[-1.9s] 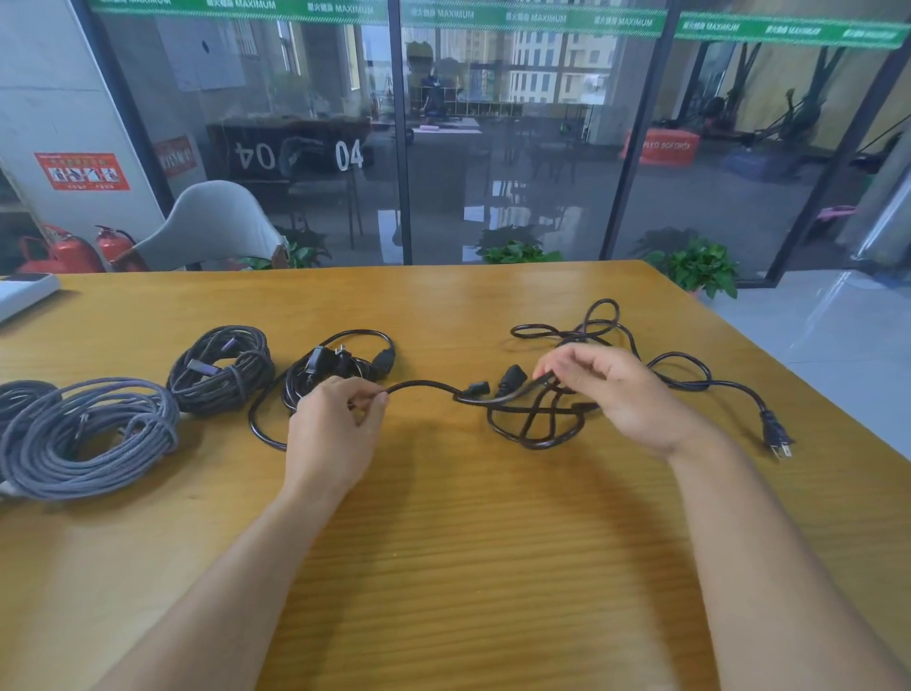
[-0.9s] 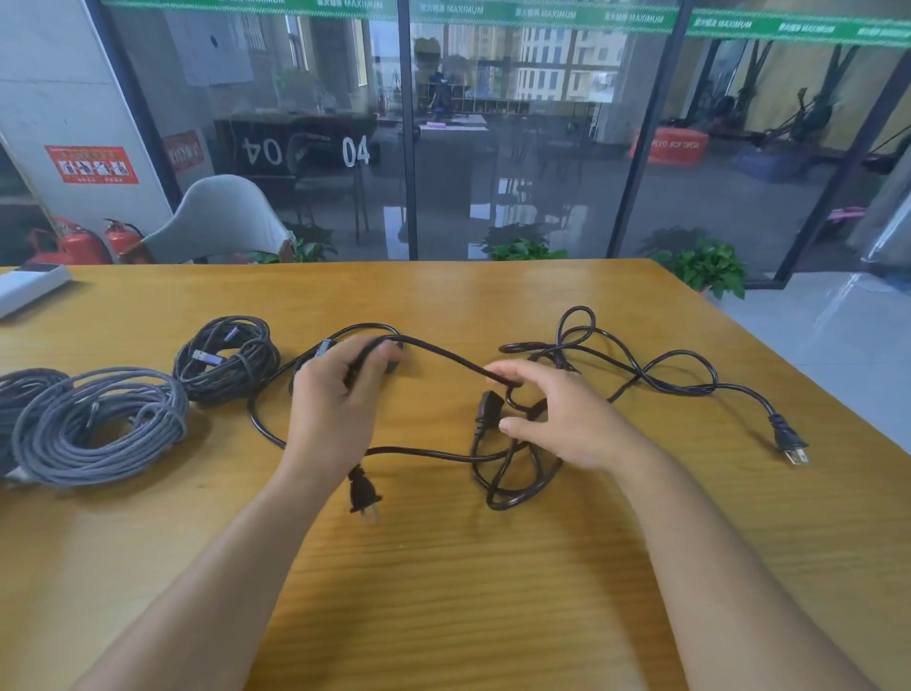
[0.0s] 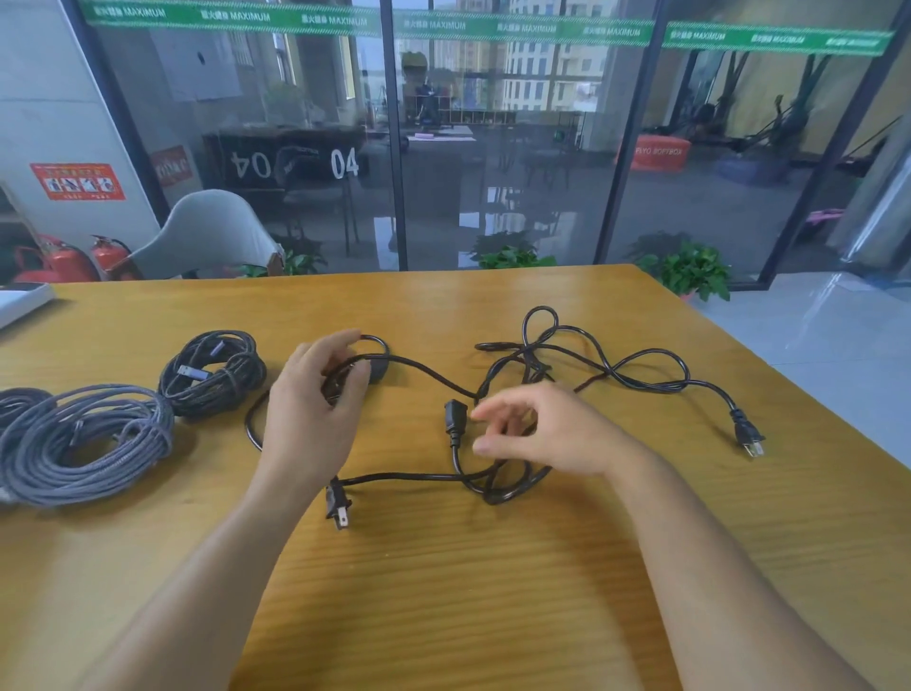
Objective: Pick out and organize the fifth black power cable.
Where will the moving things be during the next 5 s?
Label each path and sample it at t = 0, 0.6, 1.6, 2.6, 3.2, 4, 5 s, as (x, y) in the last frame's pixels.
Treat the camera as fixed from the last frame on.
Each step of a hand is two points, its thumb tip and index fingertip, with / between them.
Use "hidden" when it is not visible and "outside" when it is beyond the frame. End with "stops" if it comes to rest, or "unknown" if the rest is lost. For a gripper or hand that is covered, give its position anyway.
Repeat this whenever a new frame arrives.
long black power cable: (598, 373) (598, 373) (526, 368) (551, 378) (512, 385) (459, 414) (459, 414)
black power cable: (434, 378) (427, 380) (415, 380) (426, 396) (417, 385) (409, 401) (431, 343)
left hand: (361, 364)/(365, 335) (442, 451)/(452, 447) (425, 466)/(414, 413) (426, 480)/(416, 488) (404, 452)/(431, 416) (437, 444)/(448, 398) (371, 376)/(362, 337)
right hand: (473, 446)/(470, 421) (496, 493)/(476, 432) (482, 414)/(462, 392) (515, 394)/(481, 388) (517, 393)/(497, 377) (501, 422)/(497, 378) (557, 349)/(539, 332)

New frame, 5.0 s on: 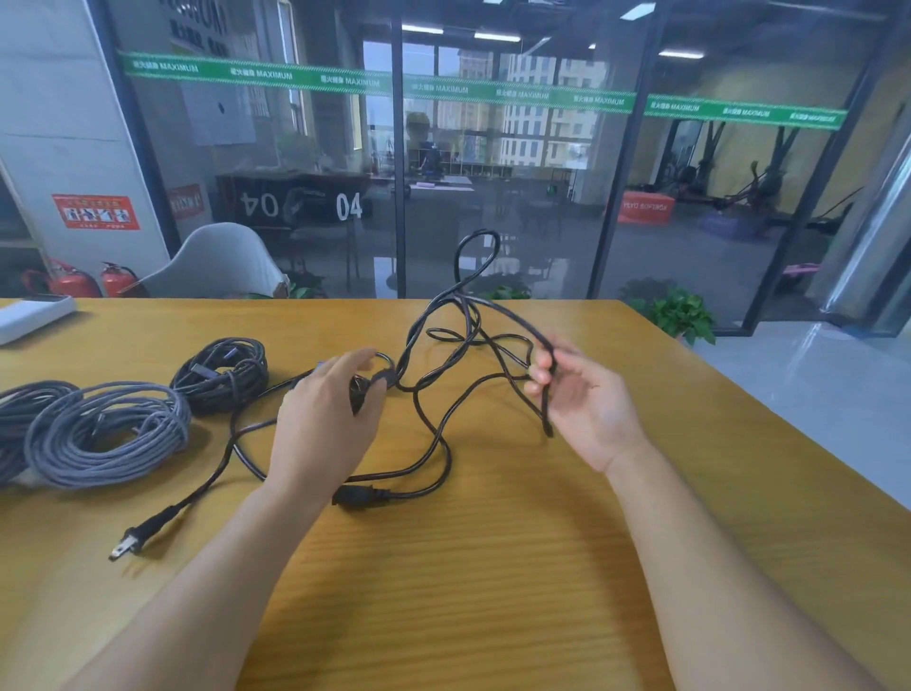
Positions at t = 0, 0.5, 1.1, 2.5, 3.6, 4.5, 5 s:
long black power cable: (484, 379) (484, 379) (484, 379) (528, 399) (588, 393) (539, 406) (527, 393)
black power cable: (434, 349) (387, 365) (321, 370) (365, 424) (462, 379) (462, 379) (447, 385)
small coiled black power cable: (362, 388) (362, 388) (362, 388) (362, 388) (383, 411) (295, 376) (295, 376)
left hand: (380, 375)/(373, 342) (364, 361)/(380, 365) (299, 329)/(310, 318) (323, 410)/(319, 382) (410, 425)/(410, 370) (320, 364)/(295, 405) (276, 430)/(241, 422)
right hand: (547, 357)/(531, 341) (495, 399)/(473, 391) (429, 457)/(405, 413) (442, 495)/(441, 481) (497, 510)/(502, 519) (480, 448)/(476, 458) (471, 446)/(468, 471)

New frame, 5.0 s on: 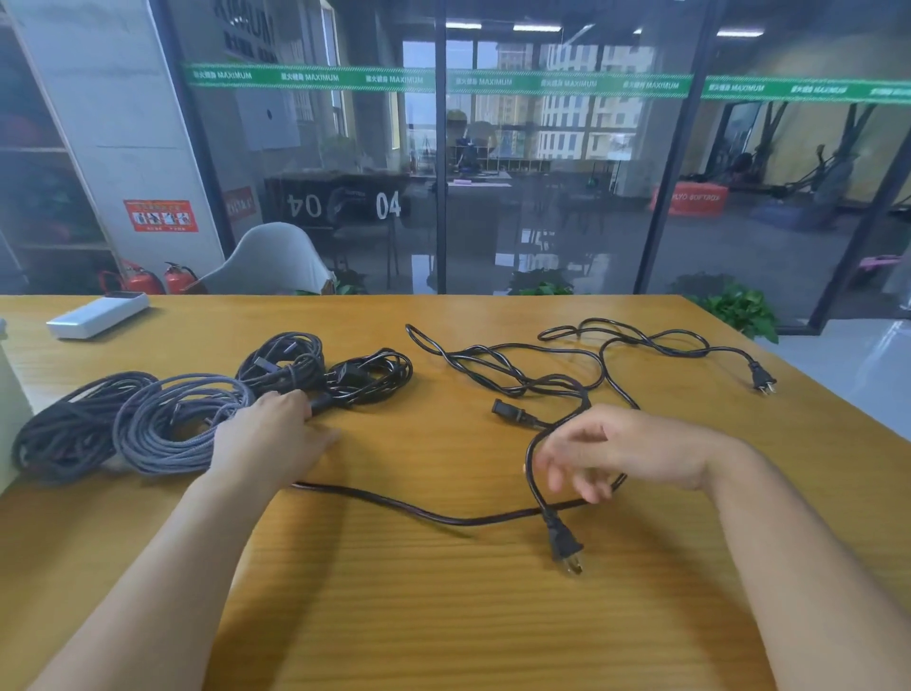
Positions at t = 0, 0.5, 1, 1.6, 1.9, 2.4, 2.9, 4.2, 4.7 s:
long black power cable: (605, 392) (602, 479) (637, 543) (675, 444) (675, 425) (641, 416) (588, 362) (508, 433) (532, 385)
left hand: (338, 424)/(305, 415) (320, 415)/(305, 385) (401, 417)/(393, 410) (414, 358)/(404, 365) (373, 341)/(443, 375) (298, 304)/(346, 297) (377, 318)/(445, 352) (417, 313)/(387, 367) (499, 383)/(465, 431)
right hand: (543, 446)/(537, 473) (564, 368)/(548, 405) (518, 499)/(543, 507) (405, 492)/(402, 478) (439, 427)/(412, 450) (436, 479)/(443, 527) (523, 354)/(547, 401) (512, 450)/(548, 466) (523, 362)/(558, 388)

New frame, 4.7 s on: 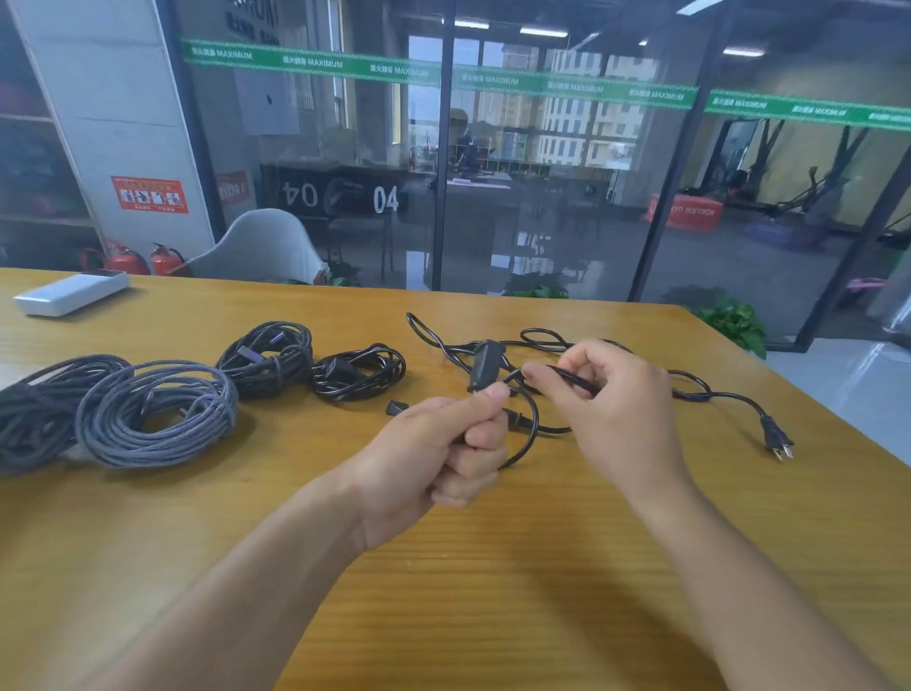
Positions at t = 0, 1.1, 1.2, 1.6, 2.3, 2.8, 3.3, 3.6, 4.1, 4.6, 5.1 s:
long black power cable: (541, 392) (484, 472) (475, 462) (500, 425) (493, 475) (467, 465) (489, 355) (501, 377) (475, 438) (501, 481) (455, 424)
left hand: (504, 387)/(465, 438) (406, 318)/(413, 355) (420, 319)/(420, 359) (462, 350)/(420, 394) (489, 367)/(474, 420) (424, 345)/(440, 393) (366, 324)/(382, 358) (341, 322)/(360, 353) (390, 331)/(406, 379) (404, 336)/(428, 385) (420, 324)/(444, 392)
right hand: (527, 366)/(564, 395) (448, 486)/(414, 495) (442, 493)/(439, 536) (556, 445)/(569, 462) (501, 406)/(461, 401) (498, 446)/(504, 485) (675, 327)/(659, 342) (660, 325)/(639, 346) (504, 413)/(514, 426) (656, 341)/(651, 334) (457, 430)/(451, 474)

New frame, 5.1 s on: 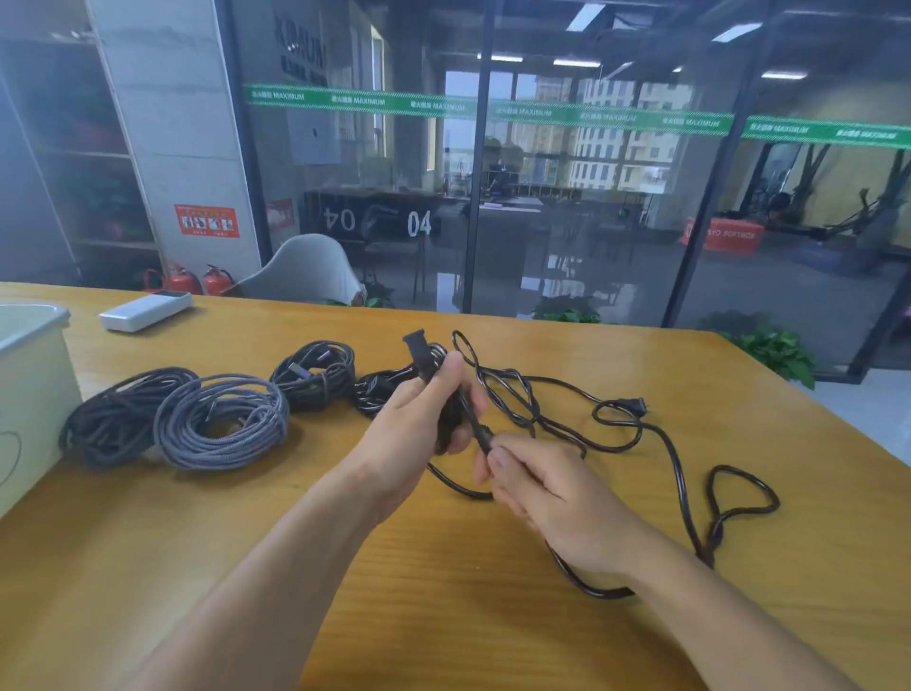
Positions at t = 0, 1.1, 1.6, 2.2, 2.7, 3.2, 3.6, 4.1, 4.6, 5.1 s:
long black power cable: (491, 442) (494, 457) (566, 473) (547, 455) (489, 447) (479, 425) (459, 422) (504, 465) (455, 463) (474, 432)
left hand: (461, 348)/(482, 411) (463, 361)/(431, 404) (583, 492)/(533, 523) (514, 394)/(501, 446) (434, 368)/(447, 397) (409, 350)/(433, 372) (425, 345)/(438, 379) (409, 358)/(412, 405) (436, 336)/(437, 380) (450, 335)/(439, 384)
right hand: (492, 448)/(486, 489) (574, 574)/(599, 573) (553, 443)/(574, 452) (557, 437)/(538, 403) (538, 413)/(523, 429) (559, 417)/(552, 462) (522, 478)/(536, 500) (627, 379)/(611, 373) (592, 492)/(573, 491) (491, 561)/(478, 529)

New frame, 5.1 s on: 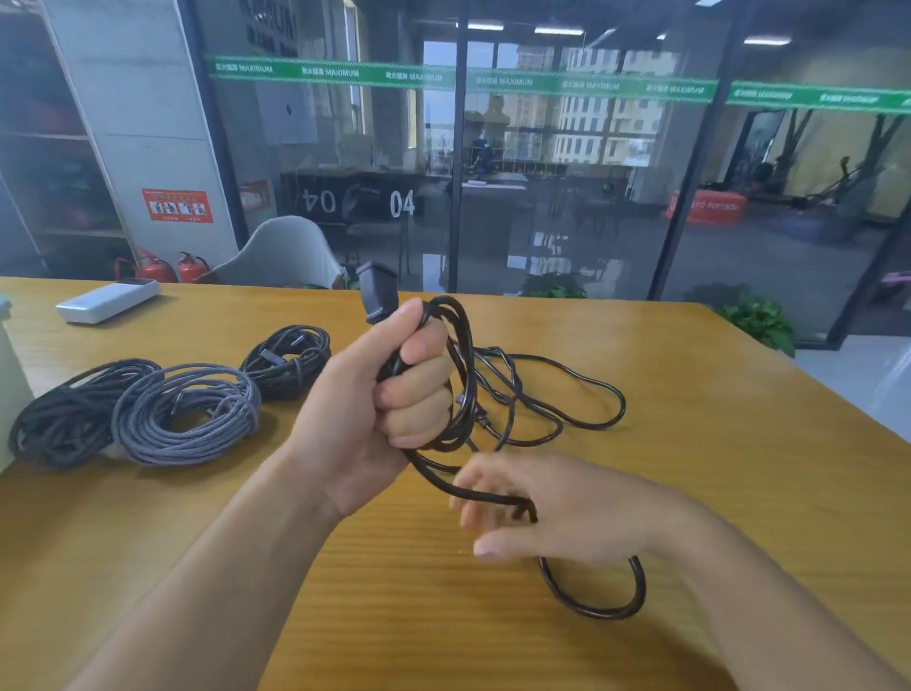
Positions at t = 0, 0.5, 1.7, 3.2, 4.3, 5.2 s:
long black power cable: (448, 413) (520, 421) (417, 397) (446, 402) (365, 386) (388, 391)
black power cable: (524, 396) (524, 396) (524, 396) (566, 390) (580, 419) (580, 419)
left hand: (418, 310)/(406, 363) (534, 432)/(494, 478) (413, 316)/(451, 348) (462, 358)/(458, 404) (337, 330)/(344, 348) (402, 319)/(405, 361)
right hand: (472, 544)/(458, 512) (550, 405)/(566, 409) (434, 578)/(449, 611) (486, 437)/(467, 369) (666, 345)/(668, 328) (431, 481)/(412, 462)

